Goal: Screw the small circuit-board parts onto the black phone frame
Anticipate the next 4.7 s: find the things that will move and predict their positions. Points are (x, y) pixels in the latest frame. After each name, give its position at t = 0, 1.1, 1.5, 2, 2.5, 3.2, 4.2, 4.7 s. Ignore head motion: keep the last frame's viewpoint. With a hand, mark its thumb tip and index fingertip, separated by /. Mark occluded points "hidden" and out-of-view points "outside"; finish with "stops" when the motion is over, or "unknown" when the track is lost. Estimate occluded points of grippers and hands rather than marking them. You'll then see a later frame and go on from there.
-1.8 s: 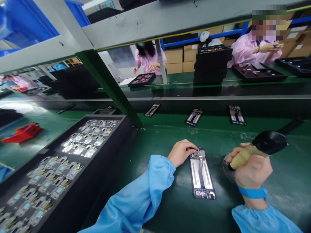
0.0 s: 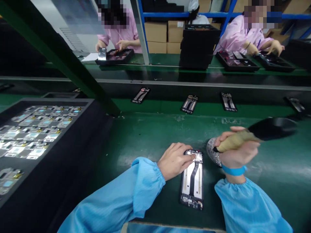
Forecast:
electric screwdriver with taped grip: (250, 135) (249, 134) (240, 134) (222, 138) (232, 137) (248, 133) (219, 152) (246, 134)
black phone frame: (192, 180) (196, 180) (197, 180) (197, 181) (197, 180) (198, 180) (195, 182) (188, 120)
small circuit board: (195, 157) (196, 157) (197, 157) (196, 157) (196, 157) (197, 156) (193, 156) (188, 111)
left hand: (193, 161)/(195, 158) (195, 161)/(196, 158) (187, 161)/(190, 158) (189, 162)/(191, 158) (188, 161)/(190, 158) (186, 160)/(190, 159) (189, 163)/(190, 160) (190, 134)/(194, 128)
right hand: (257, 142)/(232, 131) (258, 143)/(231, 133) (253, 140)/(228, 131) (226, 146)/(206, 134) (239, 146)/(216, 133) (259, 139)/(234, 130) (221, 160)/(202, 146) (255, 139)/(231, 131)

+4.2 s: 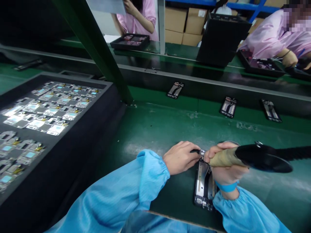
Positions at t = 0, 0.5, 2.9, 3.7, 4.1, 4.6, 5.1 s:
electric screwdriver with taped grip: (243, 157) (272, 143) (256, 142) (260, 138) (261, 137) stops
black phone frame: (205, 182) (200, 119) hidden hidden hidden hidden hidden
small circuit board: (203, 155) (202, 110) hidden hidden hidden hidden hidden
small circuit board: hidden hidden hidden (172, 133) (184, 131) (194, 134) (195, 137)
left hand: (199, 162)/(199, 160) (201, 133)/(205, 128) (100, 98)/(99, 93) (160, 130)/(167, 134) (178, 136)/(180, 132) (189, 135)/(191, 132) (192, 140)/(194, 137)
right hand: (246, 166)/(221, 148) (284, 150)/(252, 137) (264, 140)/(247, 136) (269, 142)/(245, 134) (265, 140)/(245, 135) (279, 147)/(247, 135) (277, 146)/(247, 135)

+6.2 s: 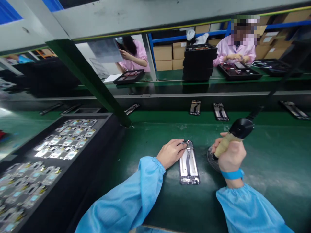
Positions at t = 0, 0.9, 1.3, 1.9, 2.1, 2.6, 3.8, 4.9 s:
electric screwdriver with taped grip: (232, 137) (229, 138) (226, 138) (220, 139) (243, 135) (233, 134) (213, 142) (218, 141)
black phone frame: (189, 163) (198, 186) (198, 187) (197, 186) (197, 184) (200, 183) (199, 185) (200, 186)
small circuit board: (187, 145) (199, 162) stops
left hand: (184, 149)/(186, 146) (197, 168)/(200, 163) (198, 168)/(201, 163) (198, 168)/(201, 162) (198, 167)/(201, 163) (188, 168)/(192, 163) (192, 168)/(194, 164) (196, 165)/(194, 163)
right hand: (238, 140)/(223, 135) (231, 142)/(215, 135) (228, 144)/(213, 136) (224, 144)/(210, 137) (249, 143)/(225, 134) (239, 140)/(222, 132) (216, 150)/(201, 139) (223, 149)/(201, 138)

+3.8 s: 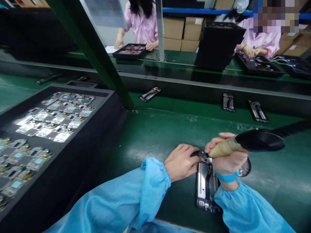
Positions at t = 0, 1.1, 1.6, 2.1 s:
electric screwdriver with taped grip: (241, 144) (247, 144) (246, 145) (237, 143)
left hand: (199, 164)/(200, 160) (203, 162)/(201, 159) (207, 168)/(203, 154) (205, 168)/(203, 153)
right hand: (247, 155)/(221, 137) (256, 155)/(223, 137) (251, 157)/(221, 138) (242, 154)/(218, 137)

